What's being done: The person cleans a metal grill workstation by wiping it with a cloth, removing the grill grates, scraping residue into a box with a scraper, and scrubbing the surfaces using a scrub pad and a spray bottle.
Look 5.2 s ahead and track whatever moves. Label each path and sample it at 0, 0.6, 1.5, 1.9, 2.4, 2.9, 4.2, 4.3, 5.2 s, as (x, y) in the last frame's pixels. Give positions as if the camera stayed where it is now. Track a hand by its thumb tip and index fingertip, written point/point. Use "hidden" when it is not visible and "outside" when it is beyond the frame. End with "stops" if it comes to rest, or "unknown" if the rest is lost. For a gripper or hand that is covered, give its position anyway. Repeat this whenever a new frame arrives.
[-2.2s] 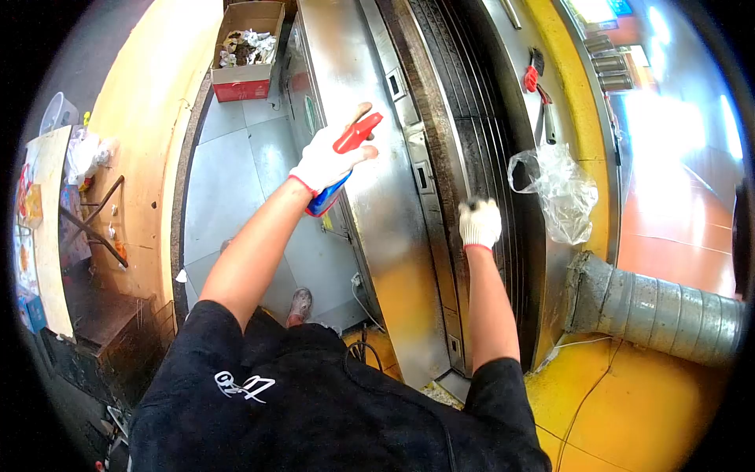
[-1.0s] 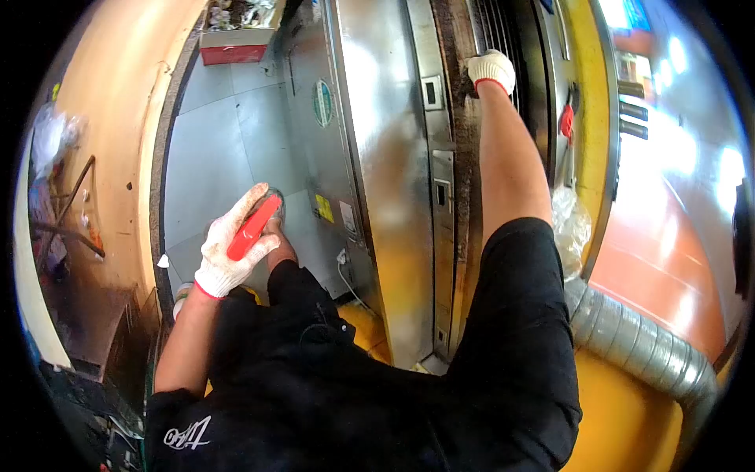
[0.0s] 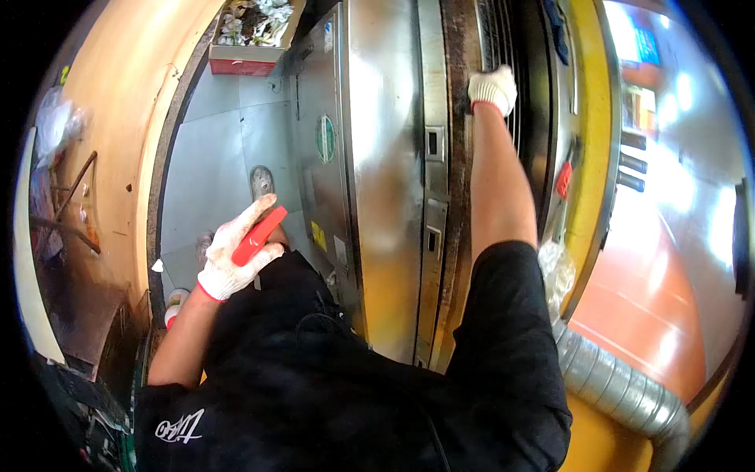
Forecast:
blue spray bottle with red trigger head: (257, 238) (232, 245) (264, 270) (268, 280) (250, 240) (243, 220) (390, 169) (362, 177) (241, 255)
gray steel wool scrub pad: (481, 74) (484, 188) (487, 205) (483, 202) (483, 100) (480, 124) (486, 202) (487, 172) (484, 200)
left hand: (283, 254)/(268, 199) (257, 266)/(246, 202) (291, 295)/(288, 223) (292, 304)/(292, 234) (277, 260)/(268, 194) (273, 235)/(259, 171) (400, 194)/(419, 134) (375, 204)/(387, 141) (268, 281)/(256, 203)
right hand: (480, 78)/(496, 79) (473, 188)/(487, 187) (481, 214)/(515, 202) (463, 214)/(499, 205) (473, 102)/(500, 107) (472, 131)/(492, 132) (473, 202)/(499, 202) (476, 170)/(503, 170) (470, 202)/(497, 200)

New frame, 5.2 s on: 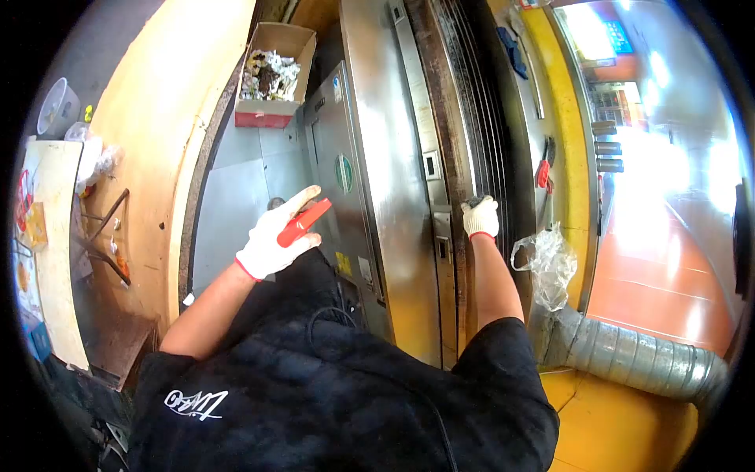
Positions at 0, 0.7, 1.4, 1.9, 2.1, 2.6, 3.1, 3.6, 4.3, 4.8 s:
blue spray bottle with red trigger head: (301, 225) (284, 116) (265, 115) (259, 119) (250, 115) (244, 109) (255, 95) (262, 64) (354, 17) outside
gray steel wool scrub pad: (475, 201) (431, 18) (471, 134) (467, 115) (456, 83) (467, 125) (431, 39) (458, 82) (467, 110) (470, 107)
left hand: (320, 242)/(312, 191) (297, 124)/(292, 96) (276, 125)/(282, 96) (272, 128)/(273, 100) (265, 122)/(264, 100) (259, 116)/(259, 88) (270, 102)/(265, 80) (274, 70)/(276, 47) (375, 21)/(378, 12) outside
right hand: (464, 203)/(486, 199) (425, 22)/(446, 20) (454, 134)/(479, 139) (452, 112)/(471, 114) (446, 84)/(470, 86) (456, 125)/(475, 130) (432, 29)/(451, 31) (442, 79)/(470, 80) (455, 109)/(479, 114) (457, 106)/(480, 113)

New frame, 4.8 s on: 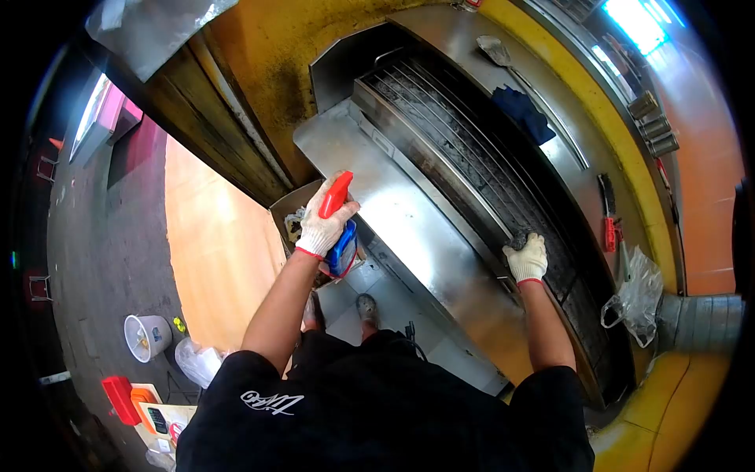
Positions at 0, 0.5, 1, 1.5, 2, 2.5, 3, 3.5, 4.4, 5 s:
blue spray bottle with red trigger head: (340, 228) (318, 222) (393, 288) (390, 286) (361, 273) (326, 301) (308, 322) (349, 348) (277, 259) (284, 265)
gray steel wool scrub pad: (519, 240) (526, 248) (523, 251) (523, 245) (463, 175) (458, 173) (476, 194) (521, 250) (371, 102) (410, 131)
left hand: (357, 209)/(343, 173) (341, 218)/(337, 176) (420, 280)/(414, 228) (416, 269)/(403, 223) (383, 271)/(377, 225) (344, 309)/(336, 265) (323, 335)/(316, 293) (367, 339)/(351, 298) (288, 266)/(278, 231) (295, 272)/(283, 240)
right hand: (508, 250)/(530, 236) (508, 259)/(543, 255) (513, 259)/(539, 250) (512, 261)/(537, 244) (456, 183)/(479, 176) (449, 179)/(473, 173) (468, 202)/(487, 196) (509, 266)/(538, 249) (368, 113)/(386, 94) (403, 142)/(424, 127)

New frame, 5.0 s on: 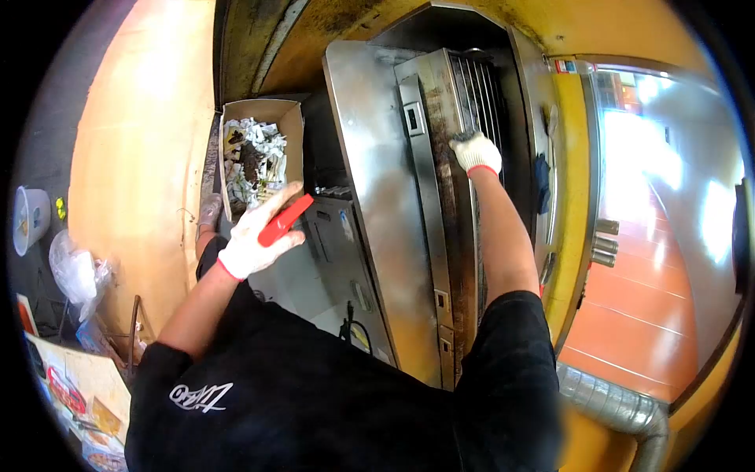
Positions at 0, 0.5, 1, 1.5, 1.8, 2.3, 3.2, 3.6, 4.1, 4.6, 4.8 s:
blue spray bottle with red trigger head: (284, 223) (254, 201) (261, 210) (215, 177) (191, 167) (224, 219) (389, 369) (402, 345) (417, 329) (349, 284) (306, 263)
gray steel wool scrub pad: (464, 138) (444, 72) (458, 106) (463, 116) (467, 126) (466, 136) (422, 390) (385, 392) (470, 348) (492, 199) (482, 116)
left hand: (300, 239)/(295, 185) (268, 218)/(266, 166) (275, 229)/(273, 173) (227, 193)/(230, 140) (205, 182)/(207, 128) (244, 235)/(239, 183) (406, 368)/(419, 326) (426, 344)/(443, 303) (435, 325)/(455, 285) (366, 284)/(373, 221) (321, 262)/(328, 201)
right hand: (453, 143)/(476, 143) (439, 79)/(462, 81) (445, 113)/(470, 111) (446, 120)/(474, 121) (448, 131)/(476, 131) (458, 141)/(475, 141) (426, 388)/(426, 388) (389, 391)/(388, 390) (459, 353)/(477, 350) (475, 203)/(482, 201) (467, 129)/(470, 124)

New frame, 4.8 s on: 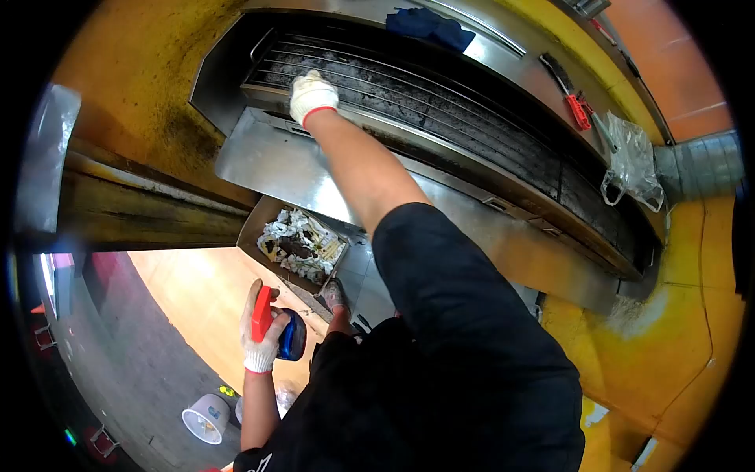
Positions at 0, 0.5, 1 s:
blue spray bottle with red trigger head: (278, 326) (317, 314) (499, 308)
gray steel wool scrub pad: (304, 77) (563, 224) (521, 352)
left hand: (286, 318)/(260, 282) (329, 312)/(318, 269) (511, 304)/(513, 264)
right hand: (309, 100)/(311, 89) (559, 229)/(563, 225) (524, 349)/(520, 351)

